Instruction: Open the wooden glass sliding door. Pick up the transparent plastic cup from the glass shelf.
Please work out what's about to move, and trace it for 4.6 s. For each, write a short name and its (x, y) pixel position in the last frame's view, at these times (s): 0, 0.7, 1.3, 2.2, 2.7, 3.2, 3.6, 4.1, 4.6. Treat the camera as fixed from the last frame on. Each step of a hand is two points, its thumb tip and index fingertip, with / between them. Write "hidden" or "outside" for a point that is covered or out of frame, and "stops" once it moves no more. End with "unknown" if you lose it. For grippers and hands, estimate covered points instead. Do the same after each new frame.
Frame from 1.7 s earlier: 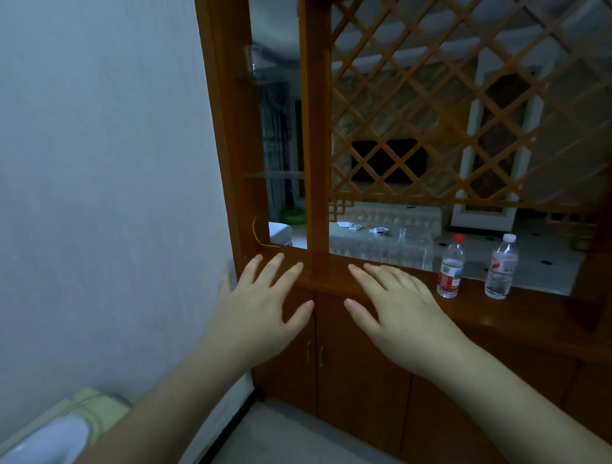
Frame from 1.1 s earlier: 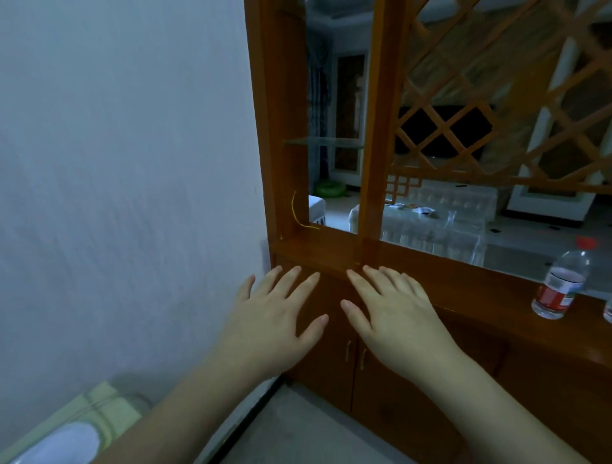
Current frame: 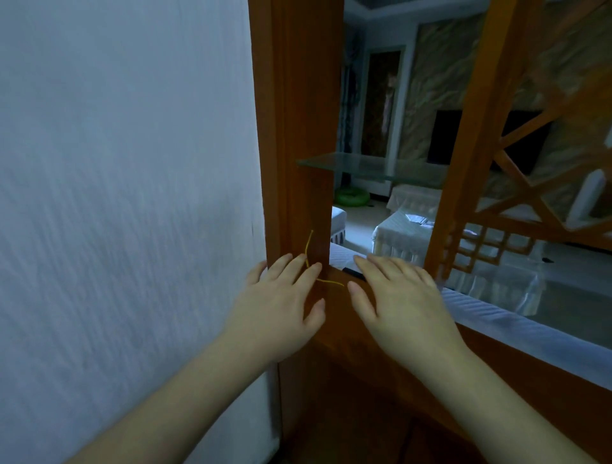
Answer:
left hand: (326, 295)/(320, 259) (283, 180)/(284, 161) (309, 80)/(316, 61) outside outside outside outside outside outside
right hand: (350, 284)/(356, 259) (300, 180)/(307, 166) (320, 60)/(329, 40) outside outside outside outside outside outside

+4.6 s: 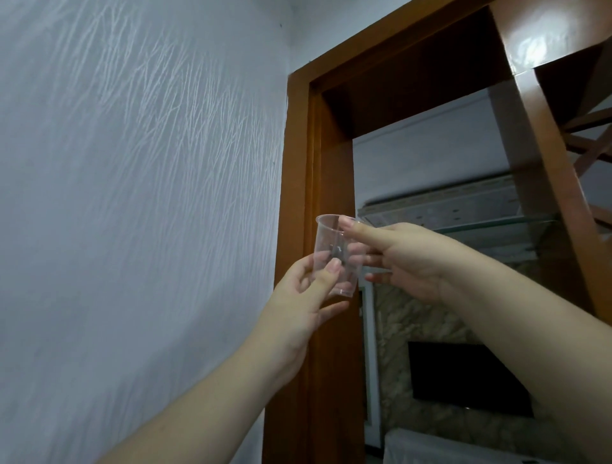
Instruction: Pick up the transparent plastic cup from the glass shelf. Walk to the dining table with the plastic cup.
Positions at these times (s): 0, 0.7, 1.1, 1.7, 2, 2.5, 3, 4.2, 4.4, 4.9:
transparent plastic cup: (337, 255) (349, 309) (492, 350) hidden hidden hidden hidden hidden hidden hidden
left hand: (339, 265)/(336, 252) (346, 327)/(347, 300) (498, 377)/(503, 378) unknown
right hand: (334, 224)/(340, 243) (341, 269)/(334, 295) (496, 304)/(485, 311) unknown

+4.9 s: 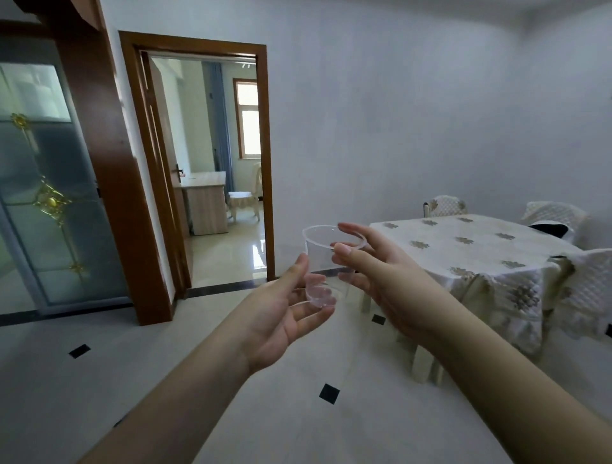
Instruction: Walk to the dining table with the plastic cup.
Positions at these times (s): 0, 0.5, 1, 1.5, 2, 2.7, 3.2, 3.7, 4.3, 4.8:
transparent plastic cup: (331, 265) (378, 220) (373, 198) (317, 180) (320, 175) (339, 170) (317, 167) (326, 167) (343, 164) (347, 163)
left hand: (309, 258)/(323, 278) (363, 215)/(371, 233) (365, 194)/(368, 211) (310, 182)/(316, 192) (312, 177)/(318, 185) (333, 172)/(337, 179) (312, 167)/(315, 173) (321, 170)/(325, 173) (339, 166)/(342, 170) (344, 165)/(346, 168)
right hand: (334, 251)/(333, 225) (381, 209)/(380, 197) (377, 188)/(374, 183) (318, 171)/(317, 167) (320, 167)/(320, 164) (340, 165)/(340, 161) (318, 162)/(319, 160) (326, 163)/(327, 160) (344, 160)/(345, 158) (346, 161)/(349, 158)

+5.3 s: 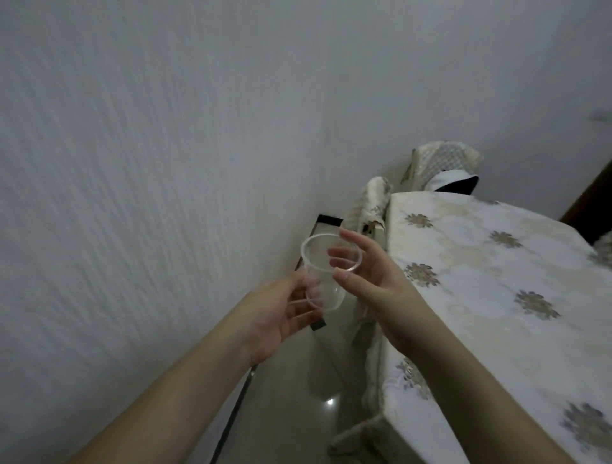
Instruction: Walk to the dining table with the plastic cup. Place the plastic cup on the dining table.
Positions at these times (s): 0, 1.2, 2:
transparent plastic cup: (329, 270) (462, 313) (440, 325)
left hand: (314, 276)/(324, 282) (447, 304)/(450, 311) (429, 316)/(432, 324)
right hand: (331, 275)/(337, 233) (464, 315)/(478, 294) (437, 323)/(456, 314)

